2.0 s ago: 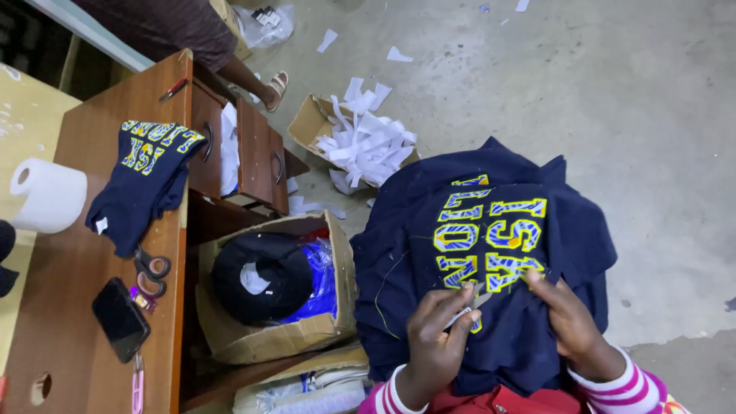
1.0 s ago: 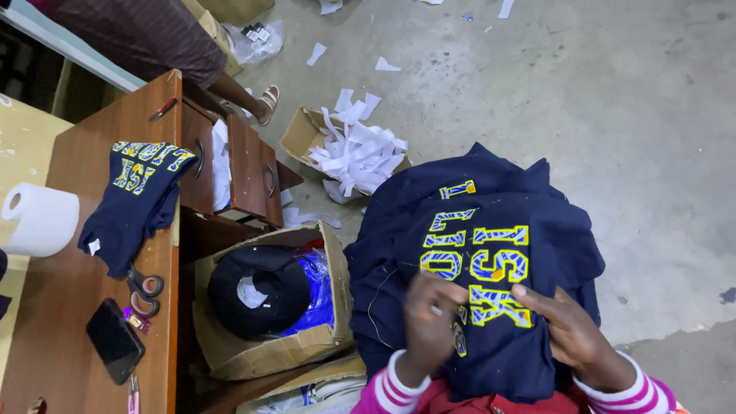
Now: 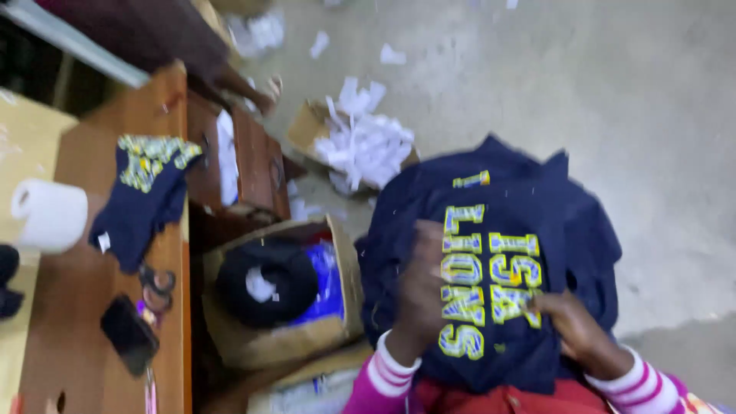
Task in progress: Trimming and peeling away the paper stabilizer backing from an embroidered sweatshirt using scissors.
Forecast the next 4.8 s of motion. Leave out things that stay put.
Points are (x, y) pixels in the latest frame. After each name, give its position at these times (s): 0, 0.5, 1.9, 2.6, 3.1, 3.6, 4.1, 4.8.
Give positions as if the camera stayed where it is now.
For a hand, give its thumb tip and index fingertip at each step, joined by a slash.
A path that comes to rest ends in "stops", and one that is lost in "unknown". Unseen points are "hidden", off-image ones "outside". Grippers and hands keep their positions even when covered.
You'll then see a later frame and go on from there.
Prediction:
navy embroidered sweatshirt: (495, 279) (493, 293) (486, 285) (494, 295) (495, 295) (493, 295) (497, 287) (493, 284)
red-handled thread snips: hidden hidden (461, 338) (445, 276) (468, 269) (466, 268) (482, 290) (468, 273)
left hand: (443, 298)/(446, 268) (490, 268)/(509, 255) (488, 334)/(490, 307) (460, 277)/(452, 257) (466, 270)/(466, 248) (465, 269)/(463, 245) (493, 291)/(498, 270) (475, 275)/(474, 257)
right hand: (520, 345)/(513, 328) (519, 334)/(507, 313) (515, 278)/(503, 271) (530, 257)/(521, 242) (536, 251)/(508, 247) (540, 255)/(526, 234) (549, 271)/(533, 260) (541, 248)/(529, 247)

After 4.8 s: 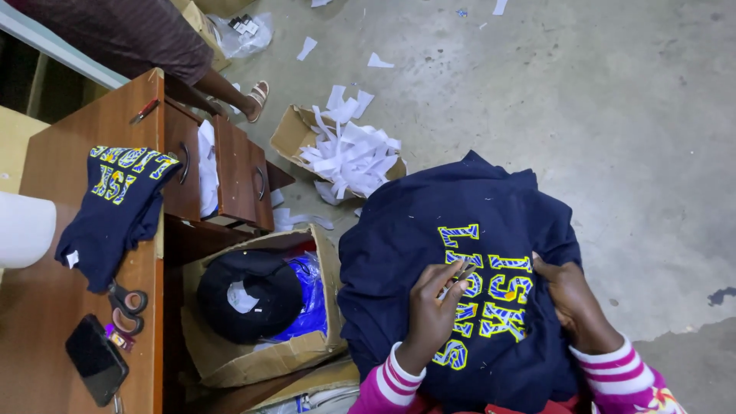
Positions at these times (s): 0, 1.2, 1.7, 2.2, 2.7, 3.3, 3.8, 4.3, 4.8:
navy embroidered sweatshirt: (481, 287) (482, 294) (477, 295) (484, 297) (484, 297) (485, 302) (481, 304) (480, 302) (478, 290)
red-handled thread snips: (455, 279) (468, 284) (455, 273) (524, 320) (523, 317) (518, 327) (515, 327) (512, 328) (449, 293)
left hand: (462, 281)/(462, 262) (471, 284)/(479, 269) (460, 283)/(461, 262) (526, 324)/(518, 297) (527, 321)/(517, 298) (519, 331)/(510, 308) (518, 333)/(512, 312) (512, 330)/(506, 307) (459, 298)/(455, 275)
right hand: (529, 251)/(517, 248) (501, 263)/(489, 272) (529, 255)/(517, 277) (546, 267)/(535, 240) (553, 293)/(558, 255) (544, 271)/(549, 242) (541, 280)/(546, 259) (542, 277)/(552, 254) (518, 295)/(494, 286)

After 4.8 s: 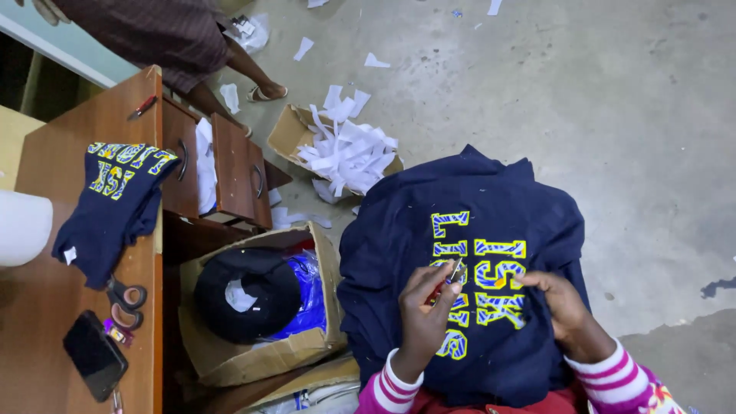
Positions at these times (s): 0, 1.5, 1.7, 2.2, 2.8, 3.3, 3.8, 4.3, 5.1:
red-handled thread snips: (446, 282) (451, 294) (452, 294) (451, 297) (417, 280) (435, 287) (433, 288) (436, 287) (439, 284)
left hand: (455, 286)/(452, 264) (454, 302)/(445, 281) (455, 300)/(446, 280) (452, 302)/(449, 283) (421, 283)/(415, 262) (433, 290)/(433, 273) (430, 286)/(440, 277) stops
right hand: (514, 284)/(490, 276) (523, 284)/(493, 272) (523, 285)/(494, 270) (528, 294)/(496, 270) (498, 266)/(471, 265) (486, 294)/(472, 278) (485, 277)/(462, 274) (488, 284)/(475, 277) (491, 305)/(483, 281)

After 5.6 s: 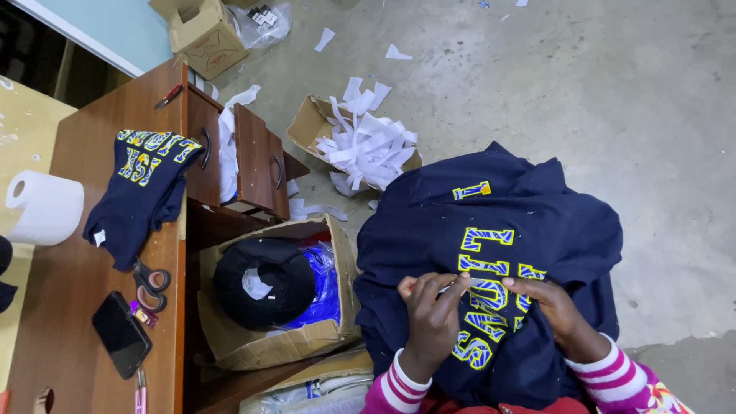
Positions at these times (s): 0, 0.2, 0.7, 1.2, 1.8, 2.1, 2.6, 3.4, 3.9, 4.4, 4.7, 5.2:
red-handled thread snips: (460, 285) (464, 287) (473, 301) (475, 300) (484, 305) (491, 305) (485, 304) (490, 307) (500, 291) (497, 290) (482, 285) (485, 317)
left hand: (448, 290)/(468, 277) (460, 291)/(471, 278) (478, 303)/(487, 288) (471, 301)/(484, 288) (485, 305)/(495, 294) (485, 305)/(502, 296) (483, 303)/(497, 292) (493, 312)/(499, 294) (498, 298)/(509, 280) (491, 291)/(506, 279) (480, 290)/(482, 271) (484, 319)/(492, 300)
right hand: (511, 307)/(504, 282) (510, 271)/(490, 259) (513, 272)/(491, 257) (523, 271)/(500, 258) (524, 284)/(523, 248) (522, 287)/(523, 246) (526, 286)/(525, 246) (544, 306)/(538, 274) (533, 298)/(532, 257) (531, 302)/(527, 262) (534, 300)/(526, 267) (542, 304)/(519, 275)

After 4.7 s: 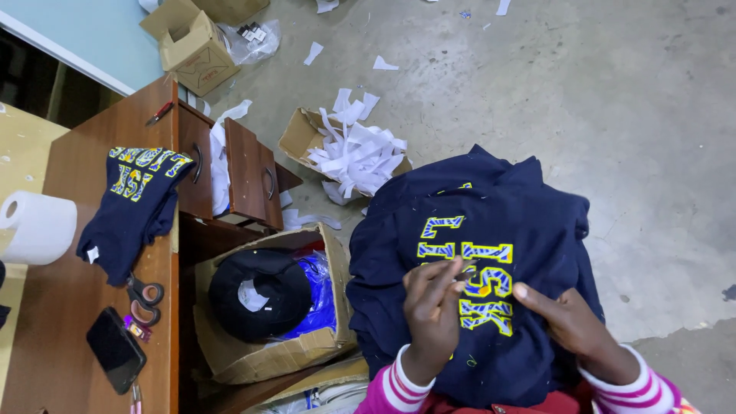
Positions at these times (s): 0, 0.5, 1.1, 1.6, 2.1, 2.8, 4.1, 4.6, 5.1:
navy embroidered sweatshirt: (474, 283) (476, 284) (476, 284) (474, 285) (483, 274) (487, 273) stops
red-handled thread snips: (460, 276) (465, 307) (476, 314) (439, 300) (503, 355) (443, 297) (446, 299) (445, 299) (449, 311)
left hand: (458, 282)/(459, 263) (465, 310)/(470, 290) (474, 318)/(492, 313) (444, 303)/(447, 283) (497, 359)/(510, 344) (446, 301)/(449, 286) (443, 301)/(450, 287) (445, 299)/(449, 284) (452, 313)/(457, 294)
right hand: (513, 290)/(505, 260) (521, 293)/(500, 268) (529, 316)/(512, 295) (500, 334)/(484, 304) (507, 281)/(490, 265) (504, 281)/(490, 275) (510, 312)/(503, 286) (509, 315)/(502, 289) (505, 321)/(502, 283)

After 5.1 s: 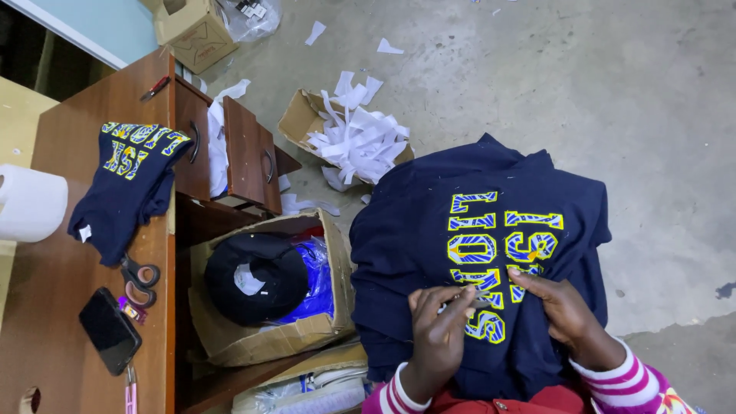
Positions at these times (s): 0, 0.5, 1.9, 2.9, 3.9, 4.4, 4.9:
navy embroidered sweatshirt: (497, 267) (496, 267) (496, 268) (489, 266) (479, 264) (473, 264) (477, 254)
red-handled thread snips: (462, 302) (474, 317) (467, 308) hidden (138, 364) (130, 391) (130, 391)
left hand: (465, 305)/(472, 286) (474, 315)/(485, 303) (466, 306)/(476, 297) (452, 242)/(454, 222) (166, 352)/(160, 346) (338, 311)/(354, 307) (460, 283)/(462, 274)
right hand: (511, 313)/(510, 275) (510, 317)/(509, 275) (515, 303)/(508, 280) (513, 312)/(498, 308) unknown

